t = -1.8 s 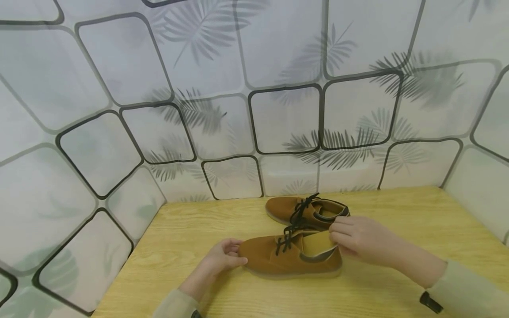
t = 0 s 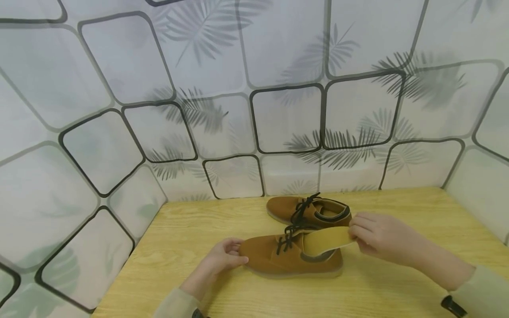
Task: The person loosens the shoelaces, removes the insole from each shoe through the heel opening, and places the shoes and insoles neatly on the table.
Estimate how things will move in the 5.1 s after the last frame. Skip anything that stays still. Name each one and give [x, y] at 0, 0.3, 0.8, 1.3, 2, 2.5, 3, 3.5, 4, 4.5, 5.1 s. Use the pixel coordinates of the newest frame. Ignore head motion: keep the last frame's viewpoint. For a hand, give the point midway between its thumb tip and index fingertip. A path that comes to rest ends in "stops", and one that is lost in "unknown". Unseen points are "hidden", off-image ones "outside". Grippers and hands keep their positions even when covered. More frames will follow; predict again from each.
tan shoe insole: [326, 240] [328, 240] [330, 239] [332, 239] [336, 237] [339, 236] [342, 236] [346, 235] [350, 232] [355, 231] [360, 229]
right hand: [354, 236] [356, 236] [360, 235] [364, 234] [371, 232] [376, 229] [381, 228] [388, 227] [395, 224] [405, 222] [415, 221]

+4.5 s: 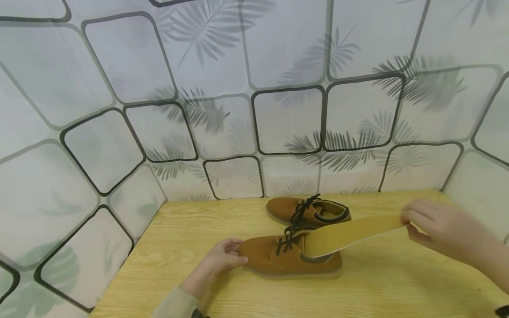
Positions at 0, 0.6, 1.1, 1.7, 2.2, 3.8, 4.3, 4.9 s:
tan shoe insole: [355, 231] [361, 229] [365, 228] [380, 223] [403, 219] hidden hidden [422, 227]
right hand: [405, 223] [414, 223] [424, 219] [442, 211] [464, 206] unknown

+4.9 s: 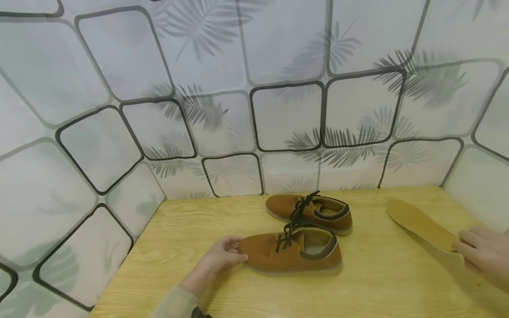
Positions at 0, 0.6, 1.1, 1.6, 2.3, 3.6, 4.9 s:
tan shoe insole: [425, 226] [421, 228] [418, 231] stops
right hand: [459, 250] [434, 263] [437, 273] [437, 272] [424, 256] [365, 234] [337, 238]

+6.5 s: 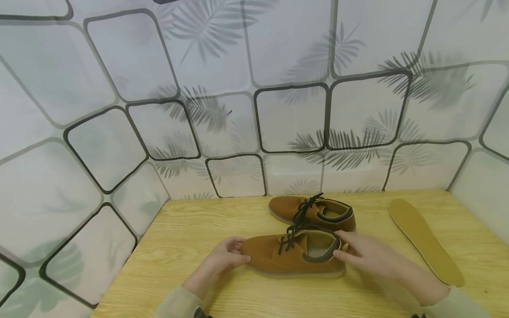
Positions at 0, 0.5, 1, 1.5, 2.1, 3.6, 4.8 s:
brown shoe with black laces: [293, 255] [294, 255] [293, 254] [291, 254] [281, 243] [239, 228] [225, 234]
left hand: [248, 250] [248, 249] [248, 248] [246, 244] [237, 221] [217, 200] [212, 222]
right hand: [331, 242] [335, 241] [334, 238] [333, 242] [317, 240] [259, 232] [234, 240]

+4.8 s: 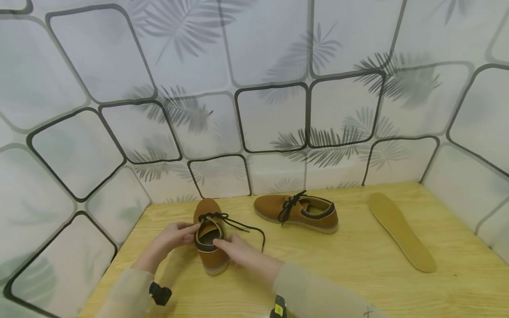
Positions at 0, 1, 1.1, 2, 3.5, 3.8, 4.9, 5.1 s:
brown shoe with black laces: [210, 237] [199, 236] [198, 235] [198, 233] [195, 228] stops
left hand: [196, 225] [186, 226] [184, 225] [182, 224] [204, 200] [212, 199] [237, 205] [239, 206]
right hand: [219, 242] [203, 235] [201, 234] [203, 236] [253, 206] [261, 205] [300, 197] [308, 195]

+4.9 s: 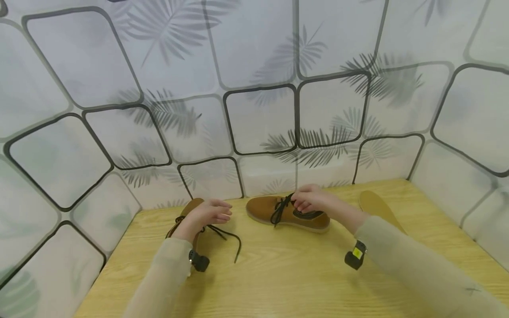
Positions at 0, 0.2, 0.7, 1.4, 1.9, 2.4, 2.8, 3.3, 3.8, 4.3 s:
brown shoe with black laces: [288, 213] [288, 213] [288, 213] [288, 213] [288, 213] [288, 213] [288, 213] [286, 216] [282, 218] [281, 220]
left hand: [229, 208] [231, 209] [236, 210] [241, 212] stops
right hand: [292, 198] [299, 196] [315, 196] [325, 203] [327, 207] [326, 209] [325, 209] stops

